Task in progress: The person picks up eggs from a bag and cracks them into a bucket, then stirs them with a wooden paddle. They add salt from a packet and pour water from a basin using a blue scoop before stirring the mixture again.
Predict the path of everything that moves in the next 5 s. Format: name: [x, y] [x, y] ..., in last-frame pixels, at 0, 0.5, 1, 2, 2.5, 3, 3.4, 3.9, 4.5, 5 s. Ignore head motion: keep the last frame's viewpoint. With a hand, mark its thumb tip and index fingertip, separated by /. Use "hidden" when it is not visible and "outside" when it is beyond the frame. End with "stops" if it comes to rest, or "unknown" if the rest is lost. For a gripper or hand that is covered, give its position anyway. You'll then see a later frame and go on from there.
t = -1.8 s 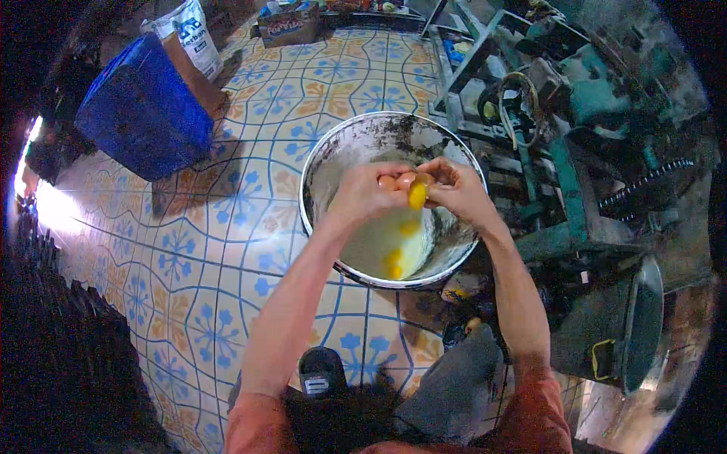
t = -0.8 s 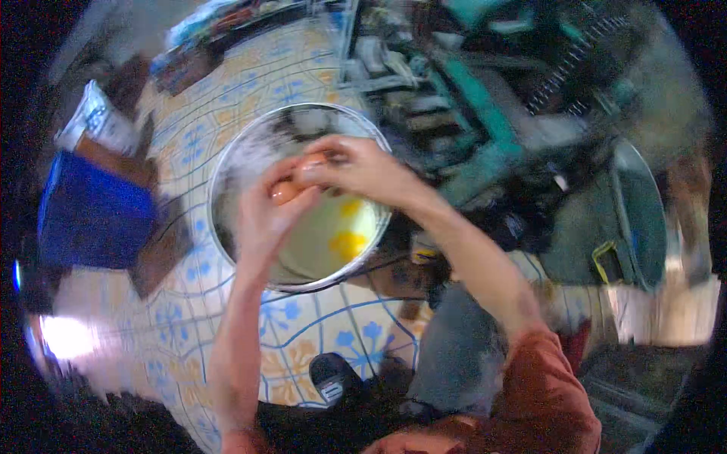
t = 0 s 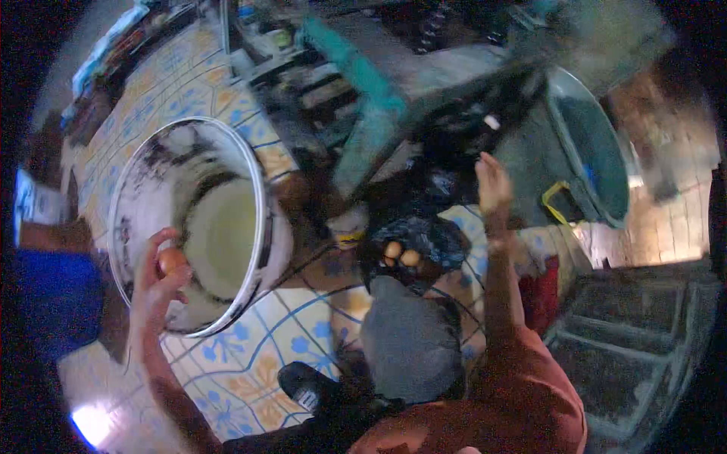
brown egg: [173, 261] [205, 284] [183, 235] [155, 185] [158, 191] [159, 193] [151, 189] [147, 188] [167, 198] [163, 188]
wooden paddle: hidden [290, 90] [265, 65] [138, 131] [146, 146] [145, 157] [157, 136] [145, 132] [148, 161] [148, 157]
left hand: [186, 271]/[171, 231] [217, 295]/[213, 273] [202, 248]/[191, 217] [173, 204]/[161, 164] [155, 197]/[171, 183] [165, 198]/[170, 193] [142, 185]/[158, 175] [133, 182]/[153, 173] [159, 191]/[175, 195] [168, 211]/[173, 192]
right hand: [481, 163]/[483, 153] [296, 118]/[295, 103] [278, 86]/[284, 64] [147, 188]/[152, 149] [167, 194]/[171, 170] [166, 199]/[171, 170] [170, 163]/[184, 150] [154, 179]/[163, 157] [165, 190]/[174, 178] [172, 180]/[171, 162]

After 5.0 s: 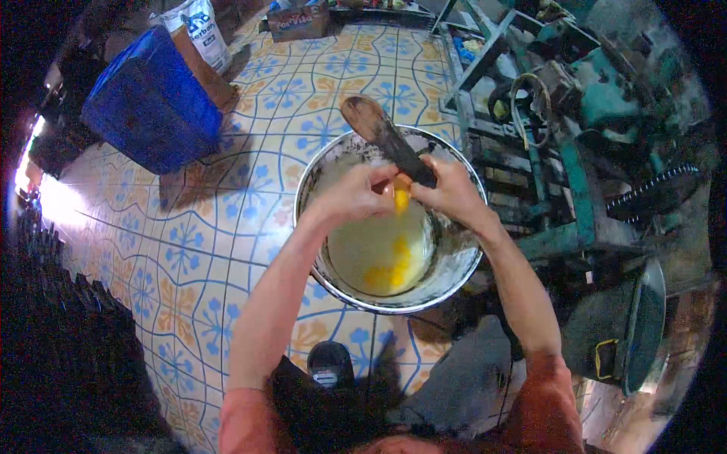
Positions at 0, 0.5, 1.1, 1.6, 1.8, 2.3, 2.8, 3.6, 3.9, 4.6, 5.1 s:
brown egg: [399, 183] [432, 202] [480, 231] hidden hidden hidden hidden hidden hidden hidden hidden
wooden paddle: [392, 144] [385, 168] [519, 186] [557, 355] [541, 346] hidden hidden hidden hidden hidden hidden
white and yellow salt packet: hidden hidden hidden [481, 277] [481, 277] [481, 277] [478, 278] [503, 301] [508, 291] [432, 310] [428, 324]
left hand: [398, 205]/[405, 193] [383, 201]/[400, 182] [490, 249]/[480, 221] [579, 299]/[562, 294] [575, 294]/[561, 289] [466, 288]/[459, 274] [474, 285]/[471, 265] [512, 318]/[496, 287] [541, 310]/[512, 284] [442, 310]/[428, 288] [420, 318]/[424, 311]
right hand: [411, 185]/[412, 168] [431, 197]/[425, 168] [522, 239]/[530, 209] [542, 370]/[548, 366] [531, 362]/[539, 357] [532, 332]/[538, 330] [493, 291]/[493, 277] [532, 314]/[530, 304] [545, 279]/[549, 231] [444, 290]/[441, 287] [441, 297]/[439, 307]

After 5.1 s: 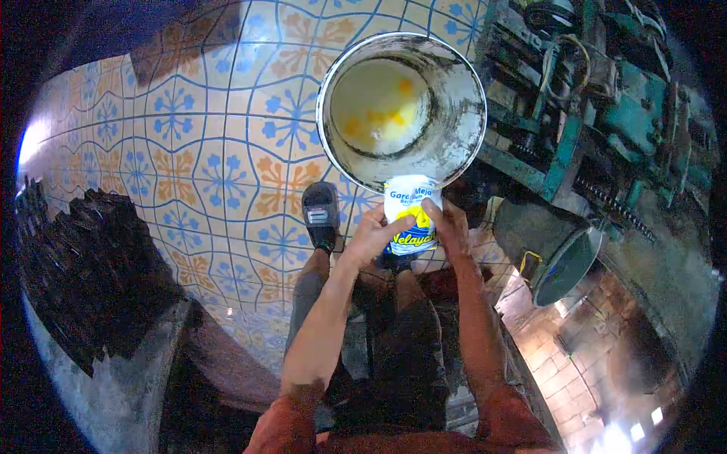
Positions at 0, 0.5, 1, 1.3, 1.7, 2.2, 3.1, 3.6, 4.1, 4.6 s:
white and yellow salt packet: [412, 216] [416, 215] [416, 214] [416, 213] [422, 213] [422, 211] [426, 210] [424, 213] [435, 209] [455, 196]
left hand: [410, 221]/[412, 210] [413, 211]/[414, 202] [408, 200]/[415, 201] [407, 199]/[414, 205] [413, 198]/[421, 200] [425, 210]/[423, 197] [427, 204]/[426, 191] [423, 209]/[421, 198] [427, 224]/[423, 197] [443, 207]/[444, 186]
right hand: [426, 205]/[422, 203] [432, 194]/[429, 201] [432, 190]/[428, 200] [434, 192]/[432, 201] [438, 190]/[434, 203] [438, 188]/[437, 199] [444, 185]/[436, 200] [440, 186]/[434, 200] [450, 208]/[440, 204] [458, 197]/[451, 193]

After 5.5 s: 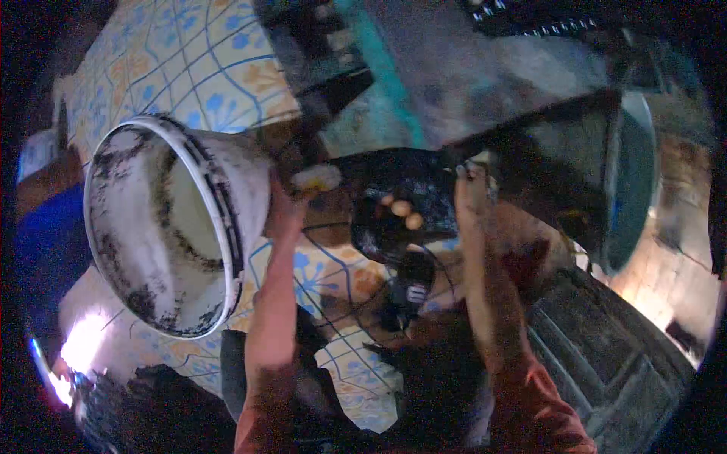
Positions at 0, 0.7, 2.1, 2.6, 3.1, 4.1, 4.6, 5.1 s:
white stained bucket: [179, 222] [179, 222] [215, 255] [207, 253] [211, 249] [228, 260] [227, 258] [242, 254]
wooden paddle: hidden [504, 231] hidden hidden hidden [327, 169] [320, 233] [324, 206]
left hand: [311, 189]/[273, 167] [101, 256]/[83, 256] [149, 315]/[152, 308] [141, 316]/[140, 300] [142, 309]/[146, 295] [140, 319]/[153, 311] [133, 319]/[150, 311] [149, 317]/[161, 311]
right hand: [458, 164]/[466, 166] [496, 287]/[506, 269] [287, 259]/[295, 258] [300, 250]/[308, 250] [298, 246]/[306, 246] [296, 234]/[301, 230] [294, 242]/[299, 240] [253, 196]/[247, 192]

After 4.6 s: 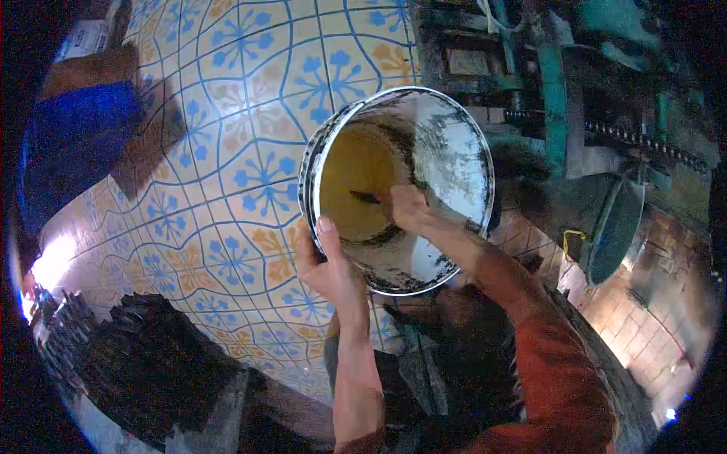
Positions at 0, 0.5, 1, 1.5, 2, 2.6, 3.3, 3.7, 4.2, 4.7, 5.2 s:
white stained bucket: [396, 191] [399, 192] [399, 195] [398, 195] [396, 207] [391, 220] [380, 228] [380, 232] [439, 307] [521, 289] [526, 277]
wooden paddle: [370, 197] [380, 176] [389, 156] [377, 212] [386, 158] [377, 181] [384, 226] [382, 243] stops
left hand: [322, 219]/[328, 216] [325, 222]/[324, 220] [321, 225]/[325, 221] [320, 228]/[329, 228] [311, 240]/[318, 232] [308, 252]/[317, 239] [310, 262]/[298, 248] [312, 275]/[301, 253] [389, 355]/[370, 336] [495, 315]/[483, 295] [489, 296]/[481, 275]
right hand: [400, 196]/[401, 196] [380, 150]/[368, 145] [404, 180]/[406, 181] [402, 207]/[403, 206] [389, 192]/[396, 195] [395, 207]/[399, 213] [385, 263]/[382, 251] [449, 269]/[489, 254] [484, 329]/[493, 315] [541, 316]/[544, 307] [549, 298]/[564, 289]

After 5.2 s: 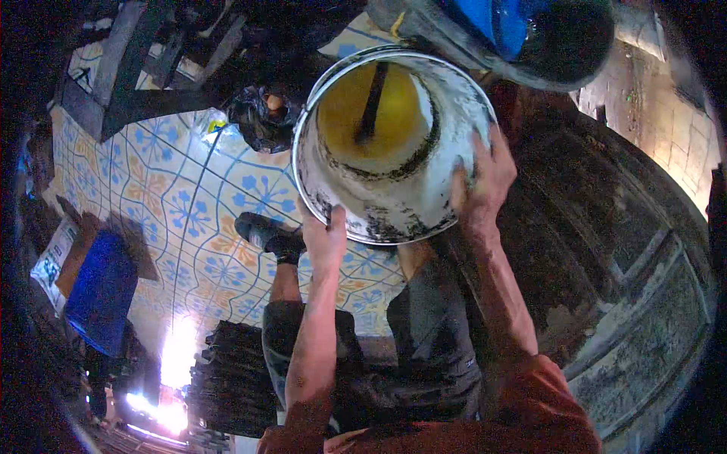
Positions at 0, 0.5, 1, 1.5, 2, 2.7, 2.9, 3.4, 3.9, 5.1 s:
white stained bucket: [395, 146] [390, 141] [394, 142] [394, 145] [369, 180] [371, 164] [371, 159] [386, 145] [385, 145] [396, 137]
wooden paddle: [371, 104] [378, 127] [400, 91] [399, 115] [388, 119] [373, 125] [383, 148] [361, 145] [374, 132] hidden
left hand: [337, 210]/[312, 190] [309, 170]/[294, 161] [312, 171]/[296, 169] [308, 175]/[297, 168] [281, 231]/[276, 225] [288, 212]/[282, 206] [294, 206]/[287, 201] [308, 189]/[298, 188] [307, 188]/[294, 187] [331, 149]/[320, 124]
right hand: [459, 160]/[470, 132] [396, 109]/[394, 99] [409, 118]/[411, 107] [408, 138]/[412, 129] [381, 152]/[386, 141] [385, 153]/[389, 147] [388, 155]/[387, 152] [390, 164]/[385, 149] [396, 158]/[392, 151] outside

